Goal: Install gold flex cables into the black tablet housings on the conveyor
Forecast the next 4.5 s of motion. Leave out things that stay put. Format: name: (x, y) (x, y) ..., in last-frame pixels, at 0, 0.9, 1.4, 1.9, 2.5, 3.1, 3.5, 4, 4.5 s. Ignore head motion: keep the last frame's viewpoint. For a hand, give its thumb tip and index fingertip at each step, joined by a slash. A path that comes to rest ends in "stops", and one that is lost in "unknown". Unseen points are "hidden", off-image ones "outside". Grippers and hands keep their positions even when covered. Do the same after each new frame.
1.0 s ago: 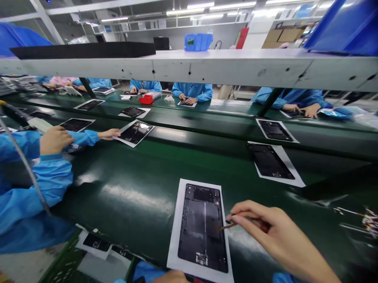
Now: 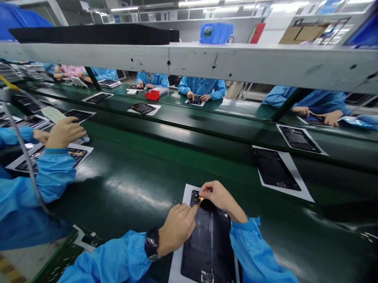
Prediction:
gold flex cable: (200, 202) (198, 205) (197, 207) (197, 207) (197, 208) (198, 205) (198, 207) (197, 210) (197, 209)
left hand: (193, 216)/(198, 210) (196, 220)/(200, 217) (194, 218)/(198, 217) (195, 224)/(200, 222) (196, 225)/(200, 223) (192, 233)/(197, 224) (192, 233)/(198, 223) (189, 225)/(198, 217) (188, 225)/(195, 206)
right hand: (200, 193)/(200, 195) (198, 199)/(202, 192) (198, 196)/(201, 192) (199, 197)/(202, 191) (199, 196)/(203, 191) (212, 201)/(210, 204) (212, 227)/(209, 222) (208, 231)/(204, 227) (197, 228)/(192, 225)

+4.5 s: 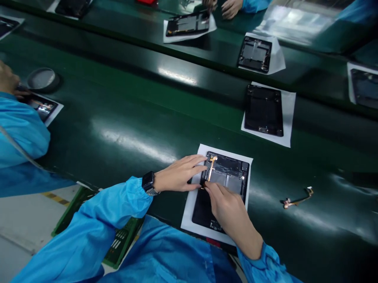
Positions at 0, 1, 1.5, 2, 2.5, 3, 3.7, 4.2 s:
black tablet housing on white sheet: (221, 193) (221, 193) (221, 193) (221, 196) (225, 73) (188, 49) stops
black tablet housing on white sheet: (264, 110) (264, 110) (264, 110) (264, 110) (264, 110) (261, 92) (278, 172) (249, 218)
gold flex cable: (210, 171) (209, 173) (209, 173) (199, 169) (189, 122) (178, 72) stops
gold flex cable: (299, 200) (299, 200) (299, 200) (299, 199) (290, 194) stops
left hand: (200, 187)/(210, 169) (199, 198)/(212, 165) (204, 194)/(213, 164) (216, 149)/(213, 151) (216, 47)/(210, 54) (226, 122)/(228, 119) (238, 192)/(240, 190) (243, 166)/(239, 166)
right hand: (210, 190)/(205, 186) (213, 192)/(208, 189) (220, 189)/(216, 184) (289, 208)/(283, 209) (286, 205)/(283, 201) (293, 204)/(289, 198) (294, 204)/(281, 199) (293, 208)/(285, 202)

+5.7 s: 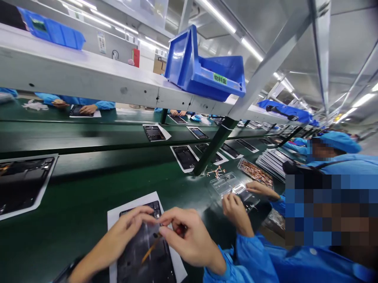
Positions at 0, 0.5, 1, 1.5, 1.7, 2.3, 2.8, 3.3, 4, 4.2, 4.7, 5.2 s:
gold flex cable: (150, 250) (134, 225) (122, 230) (123, 229) (121, 232) (123, 228) (127, 226) (128, 227) (123, 228) (120, 232) (115, 238) (111, 242)
left hand: (145, 220)/(150, 213) (120, 255)/(131, 240) (126, 247)/(129, 244) (125, 250)/(131, 241) (124, 249)/(129, 242) (125, 253)/(130, 247) (126, 255)/(131, 250) (128, 255)/(131, 250) (127, 266)/(133, 248) (124, 270)/(131, 250) (112, 271)/(116, 243) (119, 278)/(117, 244)
right hand: (162, 232)/(156, 225) (141, 211)/(139, 213) (128, 215)/(126, 217) (129, 217)/(132, 210) (129, 220)/(131, 210) (130, 217)/(132, 209) (129, 217)/(132, 207) (129, 216)/(132, 207) (146, 236)/(149, 237) (149, 241)/(149, 241) (133, 252)/(128, 257) (128, 258)/(124, 259)

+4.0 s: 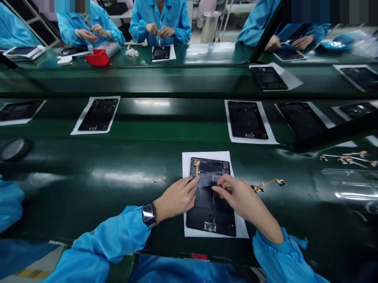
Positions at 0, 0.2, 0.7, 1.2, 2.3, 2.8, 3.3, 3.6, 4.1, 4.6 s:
black tablet housing on white sheet: (211, 197) (211, 197) (211, 197) (211, 197) (211, 197) (209, 194) (166, 134) (158, 118) (149, 117) (149, 117)
black tablet housing on white sheet: (247, 119) (247, 119) (247, 119) (247, 119) (247, 119) (247, 119) (247, 119) (247, 119) (204, 121) (207, 170)
gold flex cable: (197, 171) (199, 171) (204, 174) (205, 176) (204, 173) (195, 175) (155, 127) (149, 121) (140, 111) (140, 111)
gold flex cable: (268, 183) (268, 183) (268, 183) (268, 183) (268, 183) (268, 183) (266, 181) (269, 184) (244, 198) (265, 210)
left hand: (195, 196)/(200, 187) (192, 197)/(199, 188) (185, 193)/(188, 177) (189, 200)/(189, 178) (190, 201)/(190, 178) (199, 160)/(198, 155) (172, 107)/(170, 108) (187, 101)/(184, 98) (201, 138)/(204, 140) (201, 205)/(208, 203)
right hand: (214, 186)/(217, 188) (217, 191)/(216, 191) (201, 190)/(196, 191) (197, 192)/(193, 191) (196, 191)/(194, 191) (244, 191)/(241, 196) (261, 192)/(258, 190) (274, 197)/(274, 196) (262, 220)/(255, 213) (288, 241)/(283, 235)

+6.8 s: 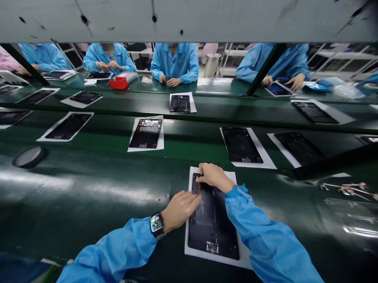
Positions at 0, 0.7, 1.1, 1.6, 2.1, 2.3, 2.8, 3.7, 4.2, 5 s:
left hand: (197, 203)/(201, 199) (197, 205)/(200, 202) (197, 205)/(200, 203) (197, 205)/(200, 203) (197, 203)/(202, 200) (195, 200)/(202, 197) (200, 205)/(202, 203) (199, 207)/(202, 201) (194, 212)/(199, 208) (193, 215)/(198, 193)
right hand: (198, 180)/(201, 175) (199, 178)/(202, 175) (199, 178)/(202, 174) (199, 178)/(202, 174) (199, 178)/(202, 174) (198, 178)/(202, 174) (199, 178)/(203, 174) (209, 174)/(203, 176) (215, 199)/(214, 202) (201, 206)/(197, 206)

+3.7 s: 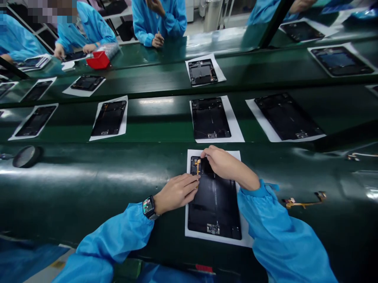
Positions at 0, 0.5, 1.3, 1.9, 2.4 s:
gold flex cable: (198, 169) (189, 178) (167, 184) (168, 186) (170, 183)
left hand: (198, 192)/(201, 186) (193, 197)/(198, 193) (192, 201)/(195, 179) (193, 201)/(195, 181) (193, 201)/(196, 182)
right hand: (207, 157)/(201, 159) (214, 184)/(214, 186) (199, 191)/(195, 191) (197, 193)/(194, 192) (196, 194)/(192, 193)

